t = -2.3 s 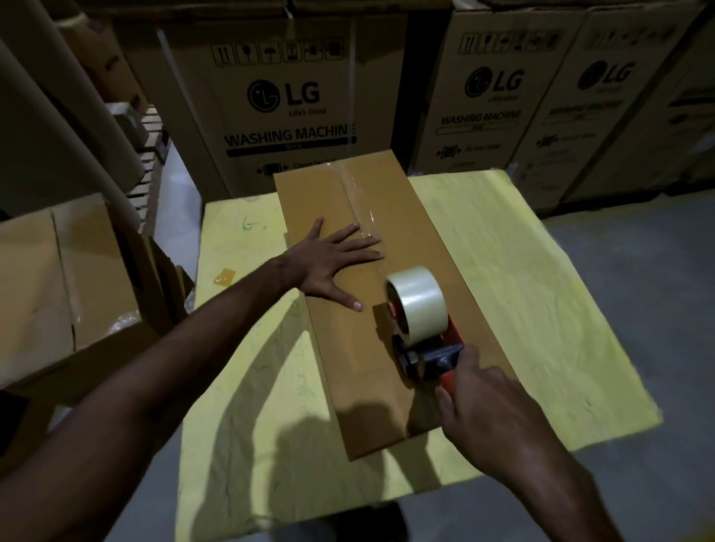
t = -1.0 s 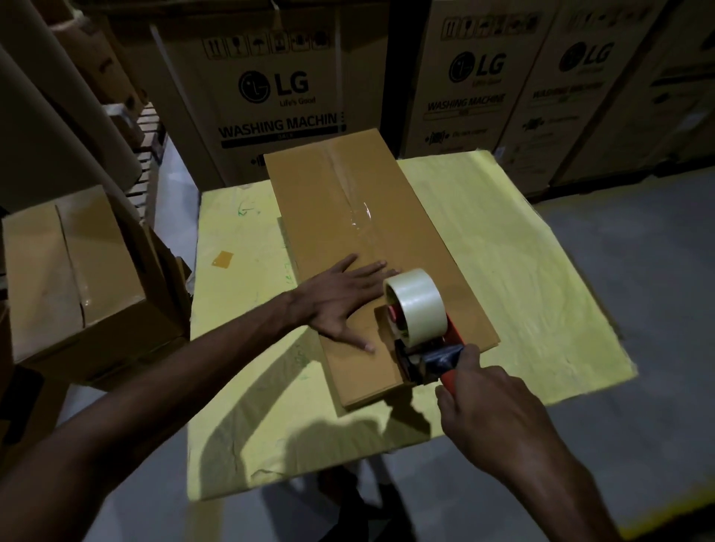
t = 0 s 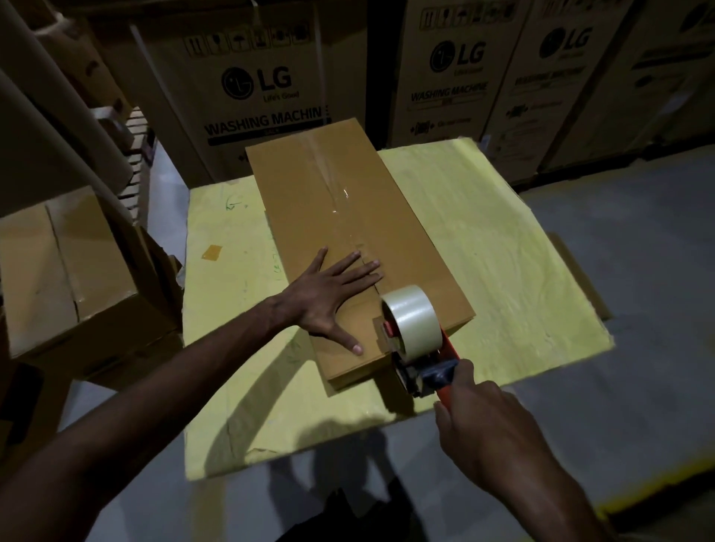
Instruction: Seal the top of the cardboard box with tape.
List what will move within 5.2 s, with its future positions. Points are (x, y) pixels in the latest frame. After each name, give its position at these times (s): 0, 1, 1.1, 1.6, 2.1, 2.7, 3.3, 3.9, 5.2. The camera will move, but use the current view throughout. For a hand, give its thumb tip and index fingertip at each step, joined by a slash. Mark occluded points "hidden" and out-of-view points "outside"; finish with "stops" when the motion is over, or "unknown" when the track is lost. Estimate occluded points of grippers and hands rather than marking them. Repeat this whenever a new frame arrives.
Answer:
red tape dispenser with clear tape roll: (421, 349) (424, 360) (426, 363) (426, 383) (424, 388) (422, 385) (426, 401) (474, 415) (525, 284)
left hand: (362, 350)/(380, 269) (377, 365)/(400, 306) (376, 362)/(400, 304) (377, 359)/(406, 322) (378, 352)/(409, 330) (384, 371)/(411, 316) (398, 363)/(421, 317) (410, 347)/(409, 326) (408, 224)/(355, 205)
right hand: (440, 390)/(449, 376) (436, 407)/(452, 386) (437, 408)/(455, 385) (424, 429)/(440, 407) (426, 426)/(438, 412) (424, 432)/(444, 404) (422, 429)/(430, 445) (451, 430)/(445, 466) (503, 319)/(498, 326)

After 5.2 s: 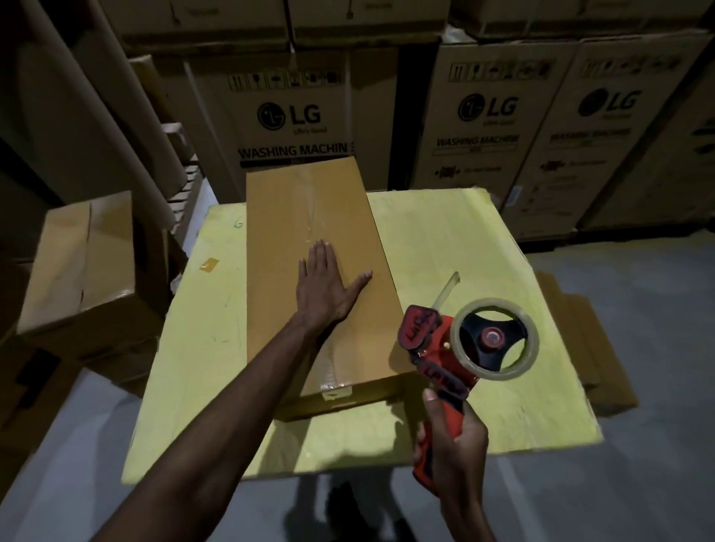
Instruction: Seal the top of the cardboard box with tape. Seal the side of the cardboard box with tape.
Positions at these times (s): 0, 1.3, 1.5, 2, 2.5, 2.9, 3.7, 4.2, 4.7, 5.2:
red tape dispenser with clear tape roll: (458, 358) (426, 314) (422, 308) (425, 316) (352, 314) (300, 322) (288, 355) (322, 359) (293, 378) (258, 369)

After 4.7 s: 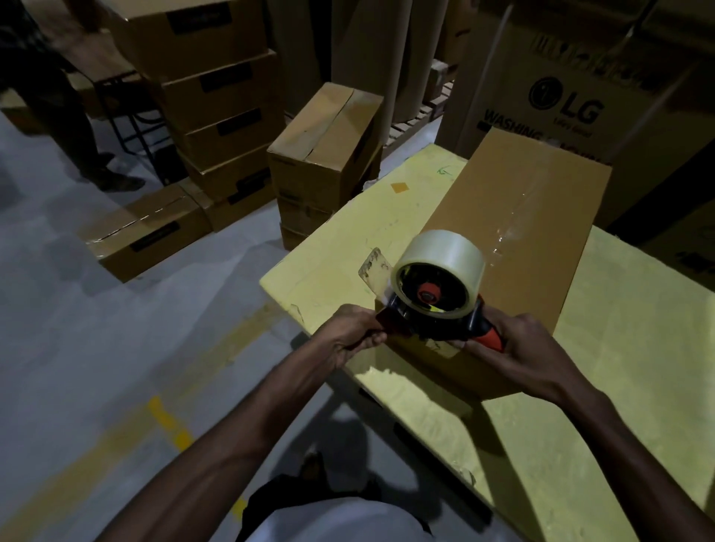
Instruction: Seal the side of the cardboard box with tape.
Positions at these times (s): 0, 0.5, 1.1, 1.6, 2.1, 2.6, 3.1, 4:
red tape dispenser with clear tape roll: (431, 302) (409, 276) (399, 281) (418, 295) (445, 314) (438, 314) (418, 309) (467, 335)
left hand: (382, 326)/(390, 331) (365, 305)/(372, 293) (358, 304)/(371, 300) (359, 301)/(366, 295) (374, 319)/(355, 319) (383, 291)/(375, 293) (373, 316)/(387, 311) (383, 296)/(377, 286)
right hand: (458, 343)/(456, 319) (431, 313)/(431, 289) (425, 316)/(432, 296) (447, 331)/(454, 308) (482, 352)/(485, 327) (474, 351)/(480, 325) (455, 337)/(472, 317) (514, 368)/(531, 352)

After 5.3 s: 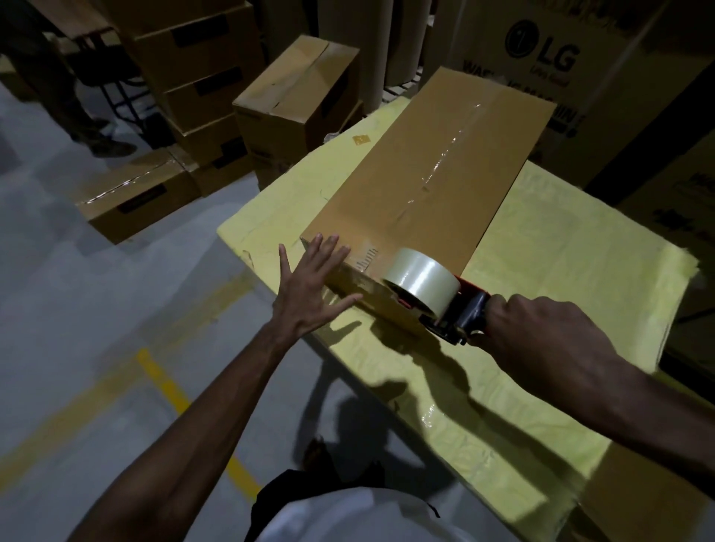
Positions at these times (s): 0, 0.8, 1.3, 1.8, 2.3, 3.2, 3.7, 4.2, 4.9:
long brown cardboard box: (425, 196) (422, 190) (423, 192) (418, 188) (409, 185) (429, 190) (424, 178) (412, 181) (412, 184)
red tape dispenser with clear tape roll: (437, 296) (458, 305) (493, 336) (463, 339) (457, 343) (488, 320) (484, 313) stops
left hand: (360, 293)/(345, 243) (405, 314)/(390, 268) (414, 313)/(395, 265) (420, 335)/(403, 275) (399, 323)/(387, 272) (424, 349)/(417, 281) (361, 277)/(365, 250) (314, 243)/(305, 220) (292, 246)/(303, 214)
right hand: (469, 324)/(490, 311) (487, 346)/(515, 324) (528, 387)/(553, 366) (484, 383)/(497, 356) (462, 373)/(480, 376) (485, 334)/(487, 353) (367, 295)/(390, 267) (407, 304)/(444, 299) (432, 349)/(444, 288)

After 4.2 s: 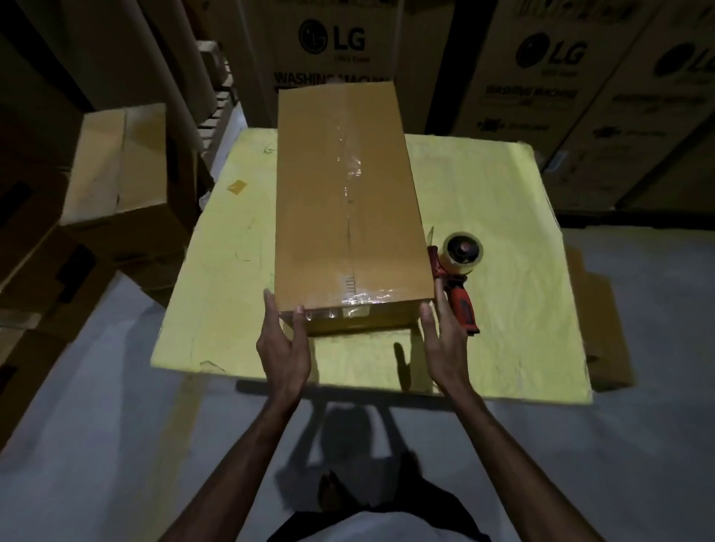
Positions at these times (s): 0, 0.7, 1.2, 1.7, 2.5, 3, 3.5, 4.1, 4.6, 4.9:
left hand: (298, 308)/(269, 293) (275, 326)/(267, 289) (290, 320)/(283, 306) (288, 312)/(309, 294) (347, 320)/(348, 309) (358, 311)/(357, 302) (303, 317)/(281, 304) (297, 292)/(277, 294) (297, 197)/(287, 223) (300, 148)/(263, 182)
right hand: (425, 304)/(439, 279) (453, 323)/(434, 271) (431, 306)/(419, 275) (435, 295)/(419, 277) (381, 303)/(378, 288) (364, 311)/(367, 293) (417, 302)/(419, 284) (470, 269)/(476, 263) (401, 210)/(415, 214) (362, 243)/(382, 233)

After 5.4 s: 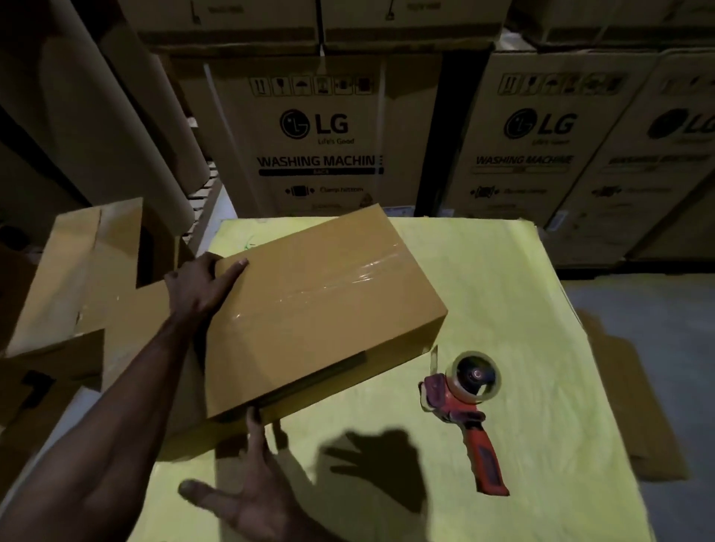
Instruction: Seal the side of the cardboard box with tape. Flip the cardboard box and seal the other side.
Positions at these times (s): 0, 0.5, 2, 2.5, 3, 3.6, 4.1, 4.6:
long brown cardboard box: (290, 318) (265, 330) hidden (298, 274) (300, 280) (325, 280) (354, 275) (325, 294)
red tape dispenser with clear tape roll: (465, 402) (465, 402) (465, 402) (465, 402) (461, 397) (496, 409) (540, 385) (451, 344)
left hand: (245, 254)/(226, 262) (256, 332)/(243, 298) unknown
right hand: (179, 486)/(251, 403) (232, 339)/(244, 297) unknown

